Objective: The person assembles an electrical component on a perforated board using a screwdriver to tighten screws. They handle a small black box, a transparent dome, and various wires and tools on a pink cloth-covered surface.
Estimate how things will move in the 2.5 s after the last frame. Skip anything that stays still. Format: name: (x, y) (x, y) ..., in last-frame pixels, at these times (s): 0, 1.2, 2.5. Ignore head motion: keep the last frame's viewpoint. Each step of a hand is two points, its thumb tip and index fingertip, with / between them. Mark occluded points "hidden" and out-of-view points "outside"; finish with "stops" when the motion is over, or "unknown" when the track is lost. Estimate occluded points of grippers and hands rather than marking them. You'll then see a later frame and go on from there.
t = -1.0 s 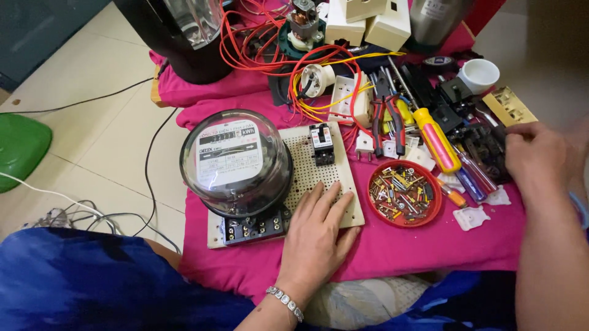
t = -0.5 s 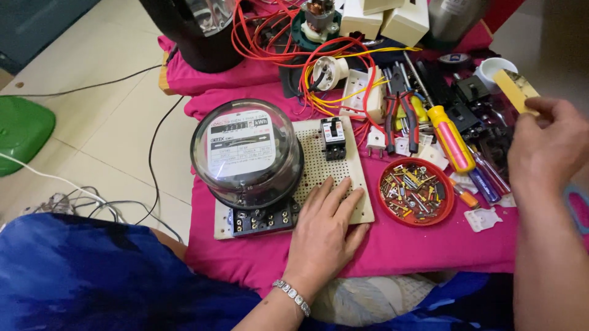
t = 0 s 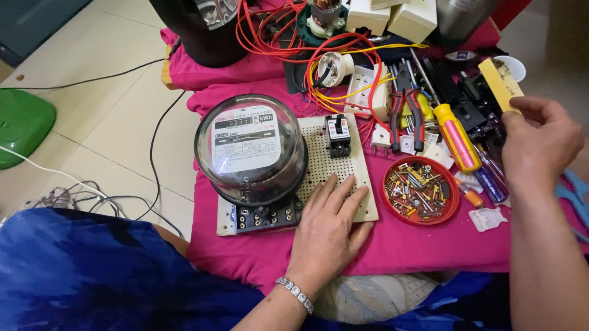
yellowish rectangular socket box: (501, 85) (438, 84) (438, 84)
black plastic electrical component: (493, 143) (500, 145) (411, 157)
left hand: (366, 226)/(362, 188) (366, 227)/(361, 189) (366, 219)/(363, 204)
right hand: (515, 119)/(519, 104) (520, 141)/(524, 142) (422, 170)/(421, 145)

